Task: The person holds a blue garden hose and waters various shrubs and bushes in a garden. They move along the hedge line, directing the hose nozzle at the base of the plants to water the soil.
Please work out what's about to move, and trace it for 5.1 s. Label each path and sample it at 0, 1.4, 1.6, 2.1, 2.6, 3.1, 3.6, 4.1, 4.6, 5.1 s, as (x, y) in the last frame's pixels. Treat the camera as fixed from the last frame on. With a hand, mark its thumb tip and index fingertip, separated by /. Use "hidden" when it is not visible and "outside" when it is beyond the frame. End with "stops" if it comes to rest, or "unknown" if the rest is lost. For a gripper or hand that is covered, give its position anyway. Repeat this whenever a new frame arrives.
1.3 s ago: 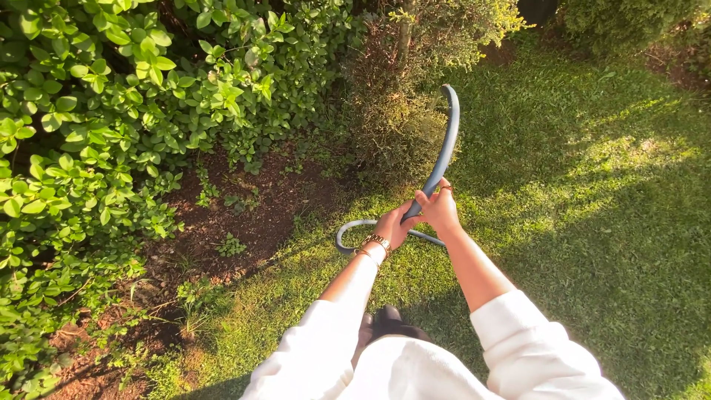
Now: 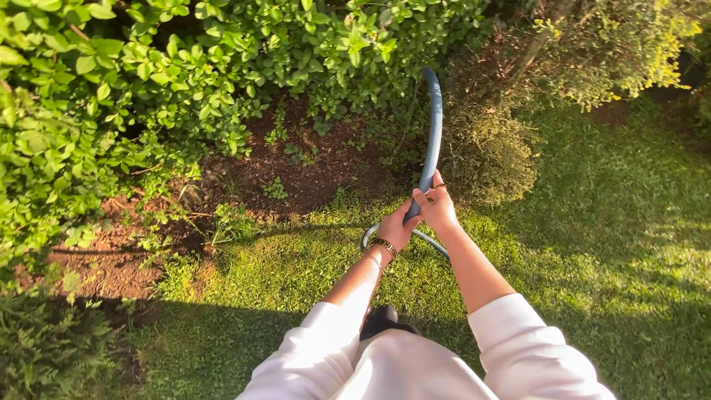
blue garden hose: (424, 187) (354, 204) (343, 211) (298, 244) (234, 282) (205, 302) (237, 265) (255, 233) (255, 197) (259, 183)
left hand: (421, 217)/(413, 200) (366, 220)/(352, 209) (354, 223)/(339, 211) (313, 245)/(298, 239) (236, 267)/(228, 267) (211, 299)/(215, 294) (236, 266)/(232, 261) (246, 211)/(247, 213) (259, 196)/(251, 191) (259, 180)/(253, 176)
right hand: (417, 191)/(438, 173) (362, 205)/(360, 228) (356, 215)/(347, 238) (315, 267)/(317, 252) (250, 310)/(249, 291) (221, 326)/(226, 323) (242, 281)/(245, 278) (249, 248)/(254, 250) (257, 227)/(257, 232) (261, 203)/(261, 206)

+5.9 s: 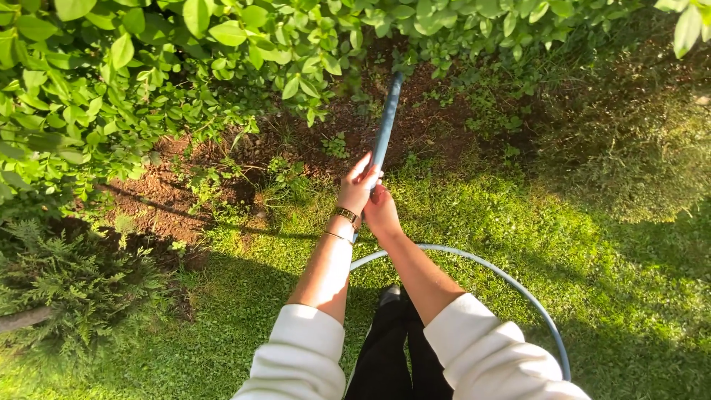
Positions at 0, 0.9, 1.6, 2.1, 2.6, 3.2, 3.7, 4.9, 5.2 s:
blue garden hose: (377, 164) (474, 191) (501, 216) (447, 210) (383, 220) (316, 257) (278, 303) (254, 303) (254, 294)
left hand: (377, 167)/(369, 152) (474, 192)/(468, 178) (406, 213)/(404, 204) (330, 249)/(327, 241) (287, 295)/(288, 286) (236, 345)/(239, 334) (223, 389)/(228, 376) (240, 298)/(222, 273) (243, 272)/(225, 251)
right hand: (362, 192)/(360, 195) (455, 201)/(455, 196) (504, 195)/(526, 183) (439, 211)/(457, 191) (369, 223)/(383, 194) (300, 264)/(312, 230) (266, 317)/(279, 280) (254, 322)/(264, 289) (246, 319)/(253, 283)

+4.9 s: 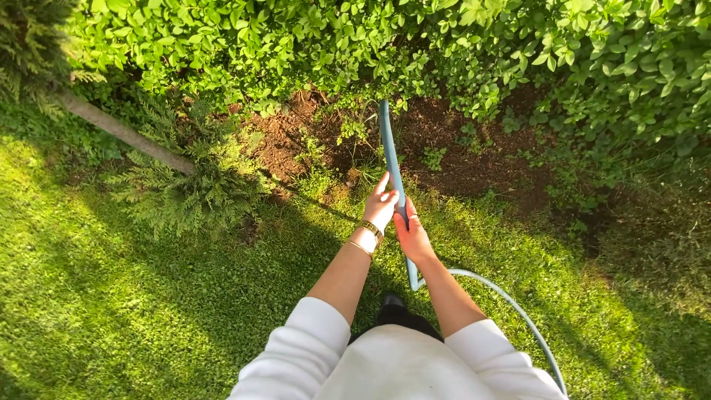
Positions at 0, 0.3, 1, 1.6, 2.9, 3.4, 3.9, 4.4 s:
blue garden hose: (400, 202) (402, 197) (389, 185) (377, 182) (355, 186) (333, 198) (322, 210) (353, 197)
left hand: (397, 191)/(386, 172) (399, 179)/(387, 162) (384, 151)/(372, 136) (377, 133)/(370, 124) (350, 142)/(342, 134) (322, 159)/(315, 149) (306, 172)/(300, 164) (340, 160)/(335, 150)
right hand: (397, 214)/(407, 199) (399, 206)/(409, 186) (377, 197)/(391, 177) (367, 193)/(379, 189) (348, 202)/(359, 200) (326, 216)/(339, 214) (316, 226)/(331, 238) (346, 213)/(358, 205)

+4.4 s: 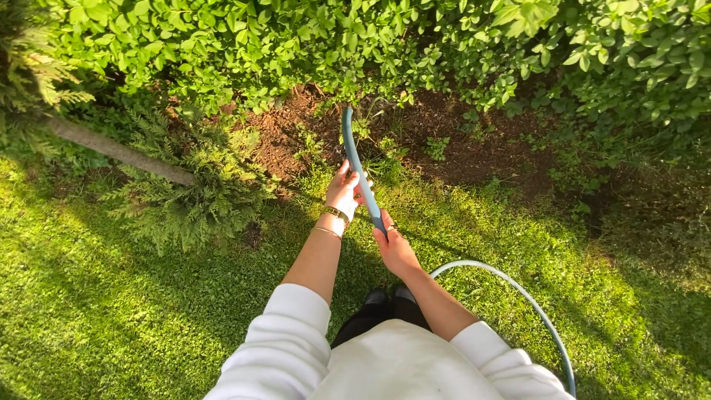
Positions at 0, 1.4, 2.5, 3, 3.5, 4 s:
blue garden hose: (373, 209) (475, 213) (557, 230) (623, 238) (675, 245) (701, 229)
left hand: (356, 170)/(348, 159) (470, 192)/(472, 179) (555, 213)/(560, 198) (560, 216)/(564, 213) (499, 168)/(502, 162) (532, 165)/(537, 160)
right hand: (370, 230)/(379, 218) (463, 222)/(479, 213) (555, 228)/(567, 222) (623, 238)/(629, 231) outside outside

